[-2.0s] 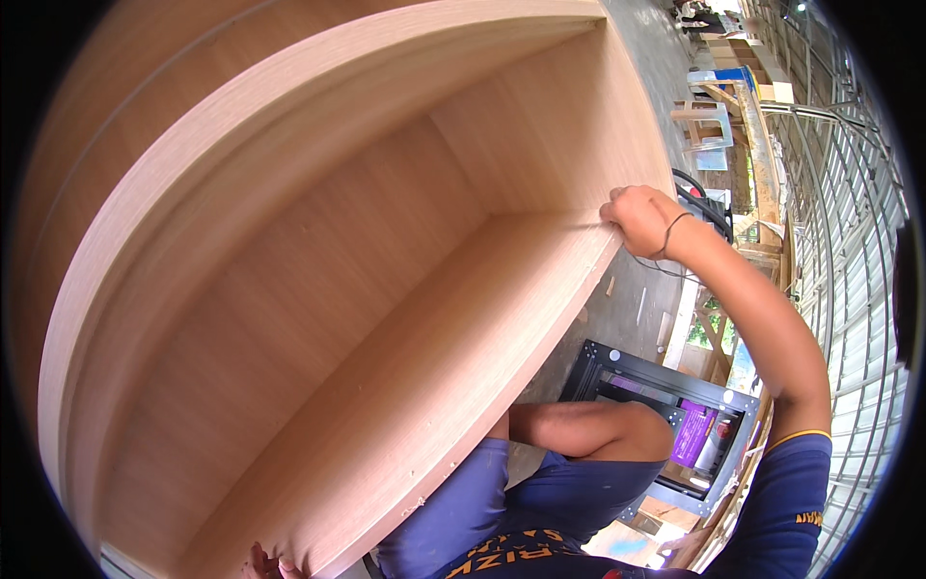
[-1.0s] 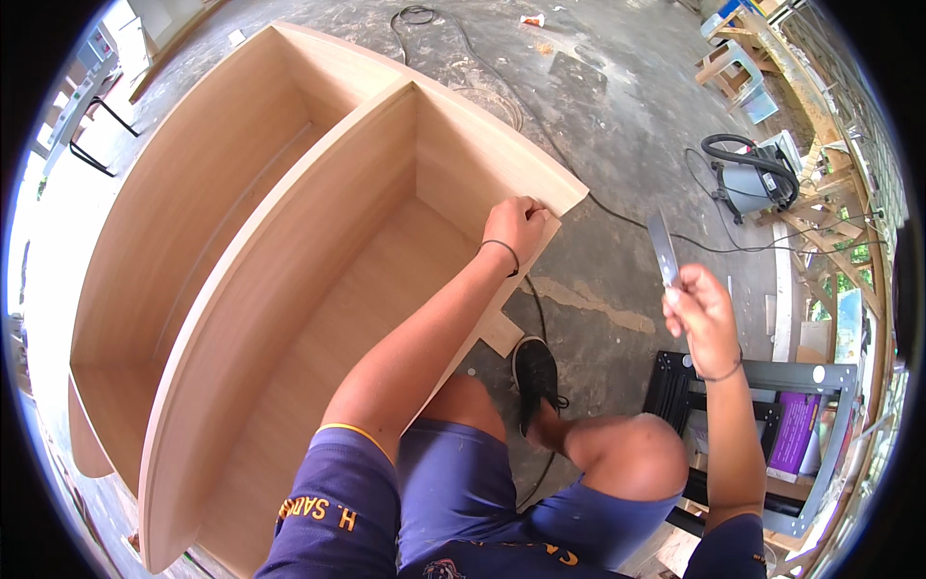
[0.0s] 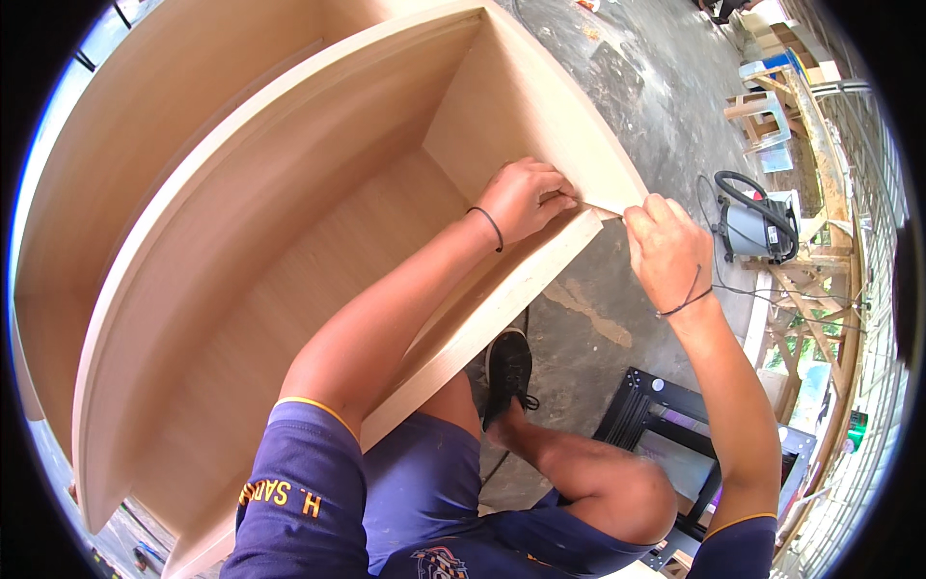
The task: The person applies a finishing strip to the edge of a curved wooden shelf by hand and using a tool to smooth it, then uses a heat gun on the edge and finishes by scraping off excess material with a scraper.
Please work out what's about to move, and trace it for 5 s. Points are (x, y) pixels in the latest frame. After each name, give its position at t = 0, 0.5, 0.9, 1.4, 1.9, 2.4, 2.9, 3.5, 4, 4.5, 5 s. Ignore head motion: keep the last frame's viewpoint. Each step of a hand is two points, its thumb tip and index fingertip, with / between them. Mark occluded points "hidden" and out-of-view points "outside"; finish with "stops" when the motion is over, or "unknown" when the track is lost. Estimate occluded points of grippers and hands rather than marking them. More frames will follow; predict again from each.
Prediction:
flat metal scraper blade: (605, 211) (600, 222) (618, 212) (599, 238) (608, 219) (615, 210) (607, 203) (604, 206) (610, 208) (607, 205) (610, 200)
left hand: (570, 202)/(570, 198) (562, 211)/(561, 207) (581, 201)/(581, 197) (561, 221)/(561, 219) (568, 210)/(570, 208) (582, 205)/(580, 203) (577, 204)/(576, 203) (573, 216)/(571, 215) (579, 209)/(578, 206) (575, 204)/(574, 202) (572, 203)/(572, 201)
right hand: (637, 227)/(640, 226) (621, 238)/(623, 231) (648, 228)/(650, 220) (631, 246)/(634, 241) (633, 233)/(637, 229) (647, 223)/(648, 213) (640, 215)/(640, 202) (635, 217)/(634, 203) (643, 221)/(642, 210) (640, 214)/(638, 202) (639, 212)/(644, 204)

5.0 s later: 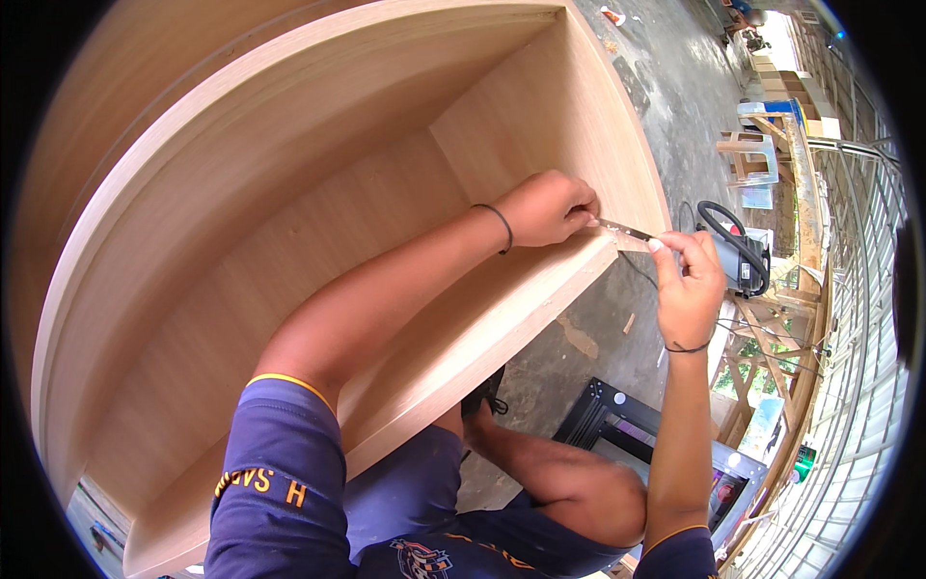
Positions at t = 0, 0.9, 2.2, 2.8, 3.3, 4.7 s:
flat metal scraper blade: (627, 230) (621, 235) (637, 259) (461, 390) (632, 324) hidden
left hand: (586, 224)/(584, 222) (587, 232)/(583, 227) (593, 230)/(588, 222) (388, 364)/(389, 353) (588, 302)/(573, 292) (303, 485)/(291, 469)
right hand: (654, 250)/(661, 243) (650, 248)/(652, 240) (644, 285)/(649, 281) (497, 399)/(503, 394) (656, 358)/(649, 345) (477, 373)/(460, 354)

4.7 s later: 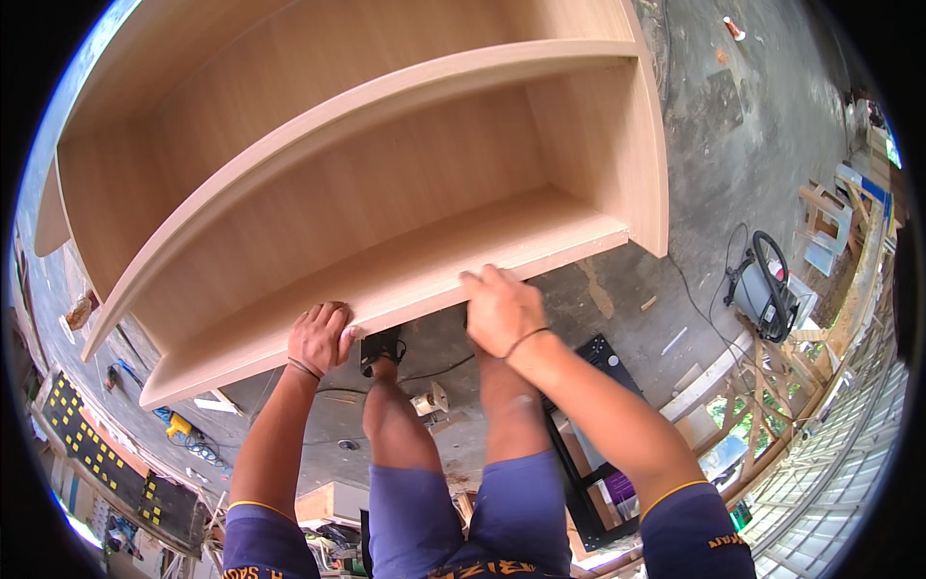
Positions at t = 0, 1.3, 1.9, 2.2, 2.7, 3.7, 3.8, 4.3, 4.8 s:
flat metal scraper blade: hidden (581, 228) (539, 246) (504, 259) (445, 281) (262, 345) (261, 332) (401, 299) (447, 251)
left hand: (352, 327)/(347, 314) (359, 331)/(352, 319) (355, 331)/(350, 319) (261, 362)/(252, 356) (200, 376)/(213, 386) stops
right hand: (502, 283)/(496, 266) (586, 250)/(572, 231) (542, 268)/(538, 245) (358, 332)/(353, 316) (446, 306)/(444, 278) (281, 360)/(275, 341) (281, 344)/(273, 327) (406, 323)/(404, 298) (446, 269)/(447, 253)

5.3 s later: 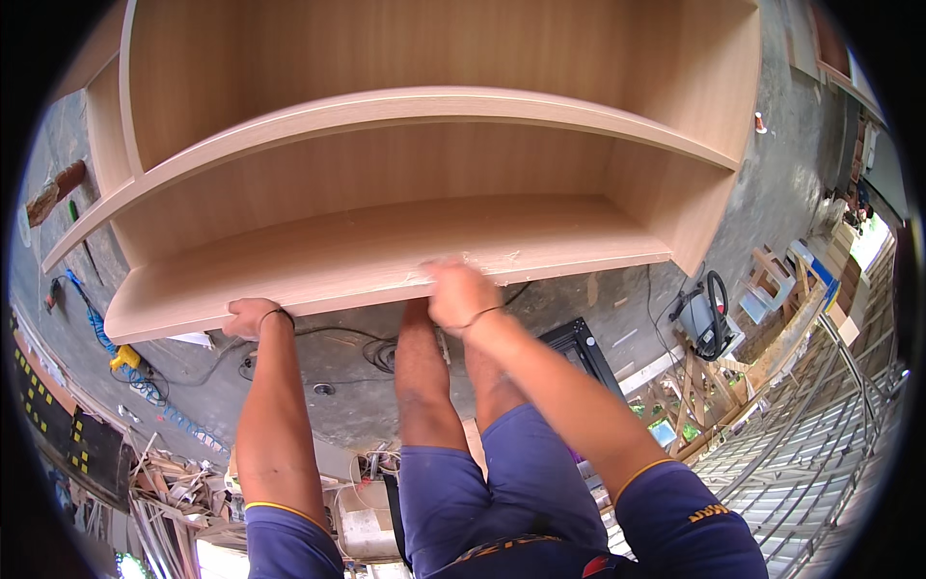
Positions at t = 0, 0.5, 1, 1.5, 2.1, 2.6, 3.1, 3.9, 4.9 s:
flat metal scraper blade: (424, 268) (403, 280) (400, 282) (465, 261) (487, 243) (433, 274) (643, 248) (297, 286) (264, 291)
left hand: (231, 305)/(235, 318) (231, 304)/(236, 318) (231, 305)/(235, 318) (230, 306)/(234, 319) (230, 306)/(235, 320) (230, 305)/(236, 319) (233, 305)/(235, 318) (223, 302)/(225, 305) (161, 316)/(172, 330)
right hand: (458, 286)/(445, 266) (445, 297)/(433, 269) (438, 296)/(425, 274) (490, 284)/(481, 264) (501, 266)/(494, 245) (454, 295)/(442, 273) (642, 260)/(642, 246) (302, 303)/(302, 284) (284, 305)/(281, 286)

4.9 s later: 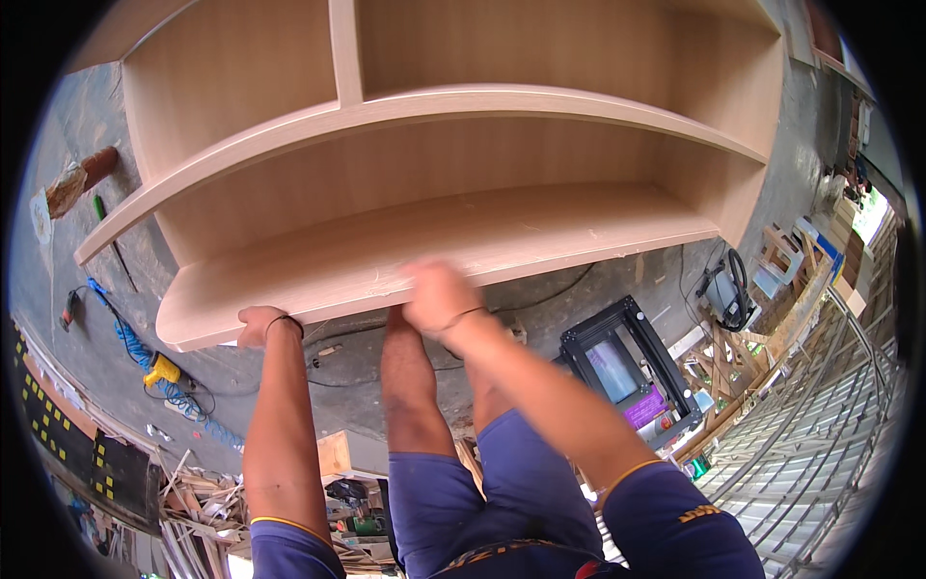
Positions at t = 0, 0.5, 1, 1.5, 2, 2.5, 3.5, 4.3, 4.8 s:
flat metal scraper blade: (407, 271) (396, 281) (493, 256) (604, 238) (604, 239) (577, 242) (573, 244) (442, 265) (483, 268)
right hand: (435, 283)/(425, 265) (426, 298)/(418, 273) (494, 284)/(490, 252) (602, 253)/(596, 234) (592, 254)/(586, 236) (572, 263)/(565, 243) (569, 261)/(557, 244) (470, 284)/(457, 263) (521, 279)/(505, 258)

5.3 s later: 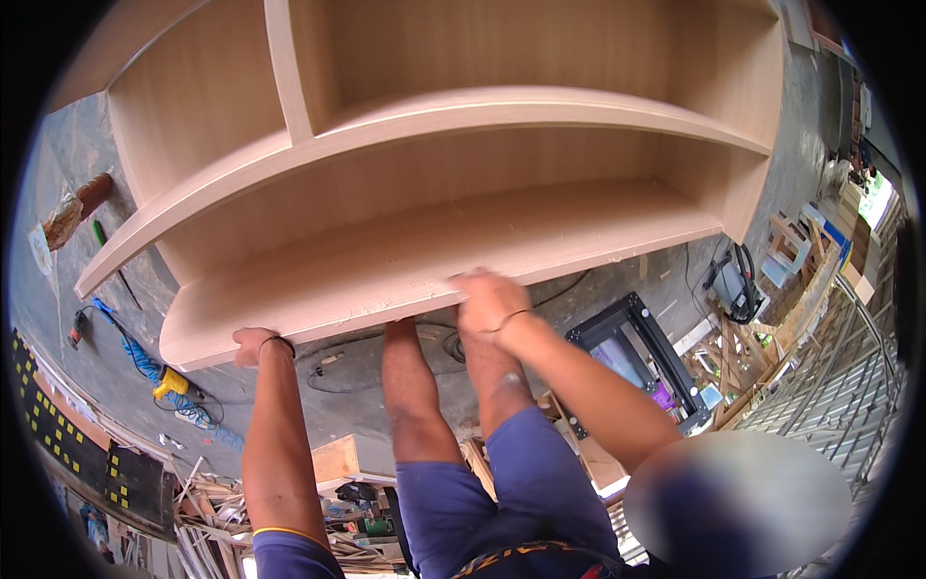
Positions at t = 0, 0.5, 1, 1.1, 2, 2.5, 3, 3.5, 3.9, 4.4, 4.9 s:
flat metal scraper blade: (454, 281) (363, 306) (626, 240) (566, 252) (443, 276) (581, 242) (518, 255) (460, 275) (563, 253) (455, 256) (576, 247)
left hand: (239, 332)/(250, 346) (239, 332)/(250, 346) (240, 332)/(253, 341) (238, 332)/(250, 341) (241, 333)/(247, 354) (242, 333)/(247, 352) (241, 333)/(249, 348) (242, 333)/(249, 348) (242, 332)/(251, 346) (249, 326)/(249, 346) (386, 321)/(388, 299)
right hand: (486, 298)/(472, 274) (396, 319)/(381, 298) (626, 253)/(622, 237) (564, 269)/(560, 250) (467, 297)/(456, 277) (575, 263)/(566, 243) (506, 279)/(498, 259) (462, 304)/(454, 279) (568, 273)/(560, 251) (474, 273)/(461, 257) (574, 261)/(573, 243)

